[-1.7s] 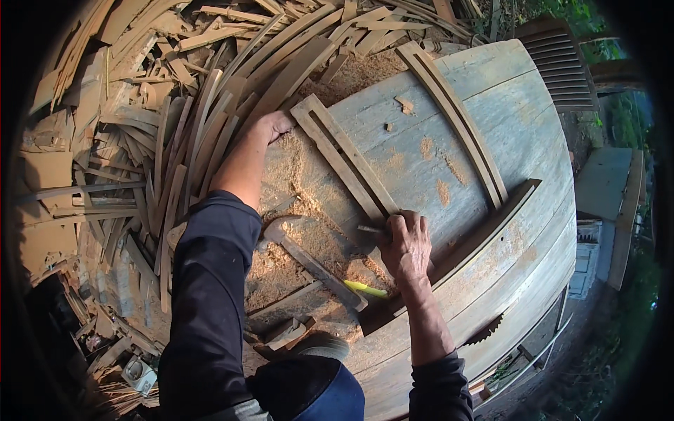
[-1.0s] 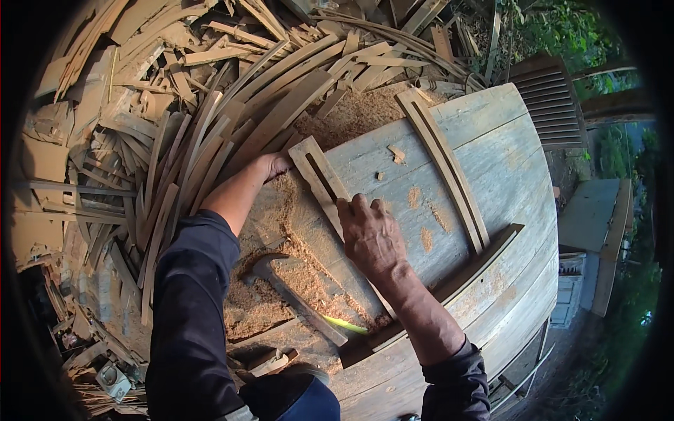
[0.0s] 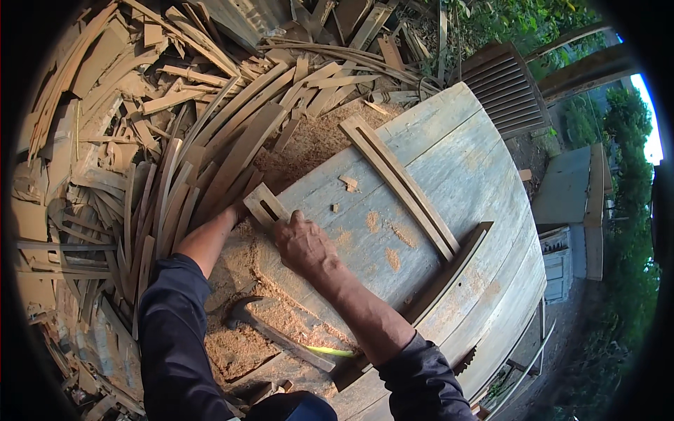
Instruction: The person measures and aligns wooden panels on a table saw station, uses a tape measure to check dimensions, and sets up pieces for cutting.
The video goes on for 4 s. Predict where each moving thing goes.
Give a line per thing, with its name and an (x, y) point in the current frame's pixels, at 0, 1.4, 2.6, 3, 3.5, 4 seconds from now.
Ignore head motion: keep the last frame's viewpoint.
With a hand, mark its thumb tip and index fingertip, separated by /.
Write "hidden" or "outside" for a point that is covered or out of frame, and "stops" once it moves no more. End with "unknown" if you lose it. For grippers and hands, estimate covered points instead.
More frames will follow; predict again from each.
wooden saw fence with two slotted arms: (430, 295) (430, 295) (430, 295) (430, 295) (403, 299) (399, 306)
left hand: (265, 214)/(269, 213) (272, 210)/(276, 211) (262, 191)/(259, 189) (275, 230)/(273, 217) (396, 326)/(391, 306) (382, 325)/(381, 314)
right hand: (286, 239)/(282, 229) (262, 243)/(272, 233) (328, 292)/(329, 256) (402, 404)/(417, 390) outside outside

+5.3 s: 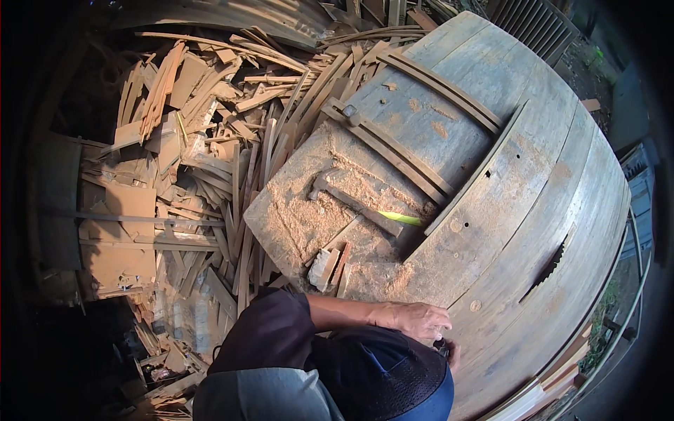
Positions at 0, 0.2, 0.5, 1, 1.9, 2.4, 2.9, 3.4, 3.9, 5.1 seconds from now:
tape measure with yellow blade: (442, 346) (449, 350) (483, 348) (550, 341) (542, 305) stops
left hand: (436, 338)/(449, 327) (438, 346)/(445, 339) (457, 300)/(458, 295) (451, 211)/(447, 180) (437, 211)/(436, 194) (436, 216)/(432, 197) (434, 215)/(431, 195) (431, 210)/(428, 191) (429, 207)/(428, 187) (432, 163)/(447, 152)
right hand: (436, 350)/(446, 341) (441, 346)/(451, 344) (480, 347)/(484, 339) (550, 335)/(551, 335) (542, 301)/(543, 301) stops

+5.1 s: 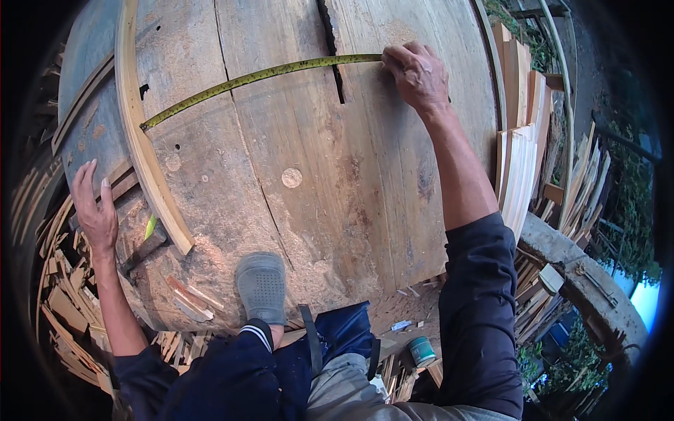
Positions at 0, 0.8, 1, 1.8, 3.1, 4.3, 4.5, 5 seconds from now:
wooden saw fence with two slotted arms: (133, 121) (131, 111) (131, 106) (127, 129) (131, 129) (130, 107) stops
tape measure with yellow blade: (392, 59) (392, 58) (395, 61) (390, 57) (389, 57) (402, 209) (392, 244) (269, 289)
left hand: (100, 181)/(92, 159) (181, 149)/(182, 119) (187, 149)/(188, 117) (158, 177)/(123, 171) (156, 178)/(137, 183) (116, 159)/(102, 157) (126, 150)/(108, 142) (133, 151)/(111, 140)
right hand: (387, 58)/(387, 54) (386, 54)/(385, 52) (394, 54)/(389, 57) (392, 53)/(385, 58) (380, 57)/(378, 51) (403, 217)/(410, 186) (375, 233)/(380, 199) (86, 224)/(86, 223)

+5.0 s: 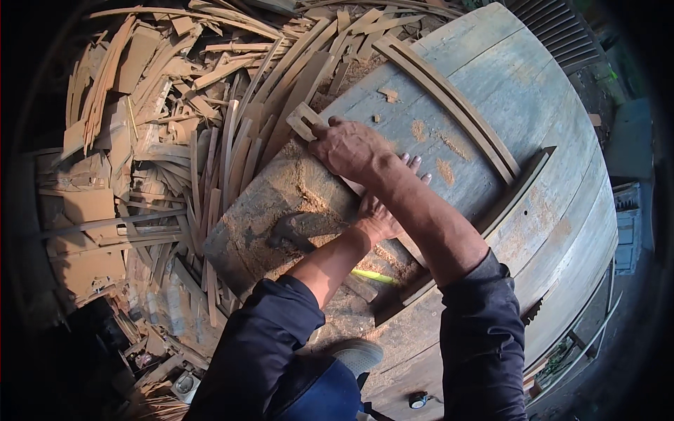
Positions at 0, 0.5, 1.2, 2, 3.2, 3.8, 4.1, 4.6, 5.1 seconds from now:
wooden saw fence with two slotted arms: (487, 226) (487, 226) (487, 226) (487, 226) (456, 210) (456, 214) (457, 212) (462, 221) (467, 231)
square-headed metal bolt: (320, 133) (325, 137) (332, 143) stops
tape measure with yellow blade: (418, 400) (418, 400) (429, 405) (439, 409) (552, 326) stops
left hand: (424, 213)/(427, 174) (425, 212)/(426, 177) (411, 203)/(419, 172) (434, 389)/(447, 384) (499, 181)/(497, 180) (480, 197)/(476, 176) (476, 193)/(473, 174) unknown
right hand: (324, 154)/(318, 145) (299, 143)/(318, 136) (377, 216)/(399, 188) (421, 390)/(446, 385) (546, 310)/(546, 306) stops

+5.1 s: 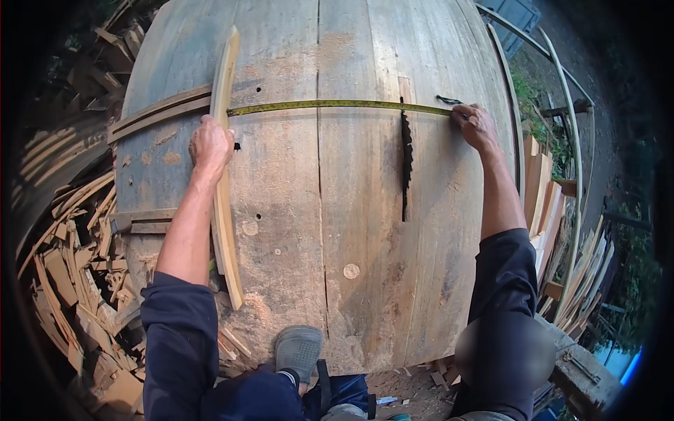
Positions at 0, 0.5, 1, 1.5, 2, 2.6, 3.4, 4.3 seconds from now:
wooden saw fence with two slotted arms: (220, 168) (219, 172) (219, 172) (219, 172) (223, 162) (220, 161) (215, 175) (212, 184)
tape measure with yellow blade: (460, 115) (502, 231) (479, 261) (495, 144) (463, 120) (459, 120) (458, 184) (457, 179)
left hand: (230, 129)/(211, 127) (112, 204)/(116, 209) (117, 211)/(127, 213) (173, 143)/(162, 127) (237, 107)/(240, 109) (233, 109)/(239, 108) (228, 181)/(228, 177) (225, 177)/(227, 173)
right hand: (458, 115)/(455, 111) (500, 214)/(494, 219) (481, 243)/(475, 247) (487, 142)/(488, 140) (458, 119)/(456, 116) (455, 118)/(454, 115) (455, 185)/(456, 180) (456, 179)/(458, 172)

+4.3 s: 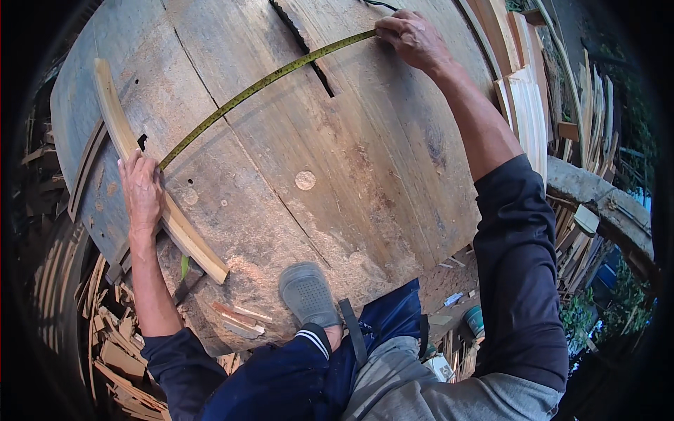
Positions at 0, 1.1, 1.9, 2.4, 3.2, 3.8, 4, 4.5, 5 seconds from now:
tape measure with yellow blade: (386, 33) (376, 240) (232, 287) (225, 278) stops
bunch of small wood scraps: (241, 319) (241, 319) (255, 327) (329, 359) hidden hidden hidden hidden hidden
left hand: (153, 170)/(153, 166) (287, 331)/(267, 327) (258, 304)/(236, 308) (350, 348)/(333, 355) (253, 290)/(238, 278) (268, 292)/(253, 284) (267, 293)/(252, 286) (279, 311)/(265, 306) (262, 346)/(253, 340)
right hand: (380, 30)/(380, 24) (353, 231)/(358, 235) (247, 302)/(227, 299) (270, 291)/(251, 293) (418, 191)/(427, 157) (545, 234)/(568, 228) (571, 227)/(594, 227) (575, 222)/(592, 224) (524, 207)/(505, 206)

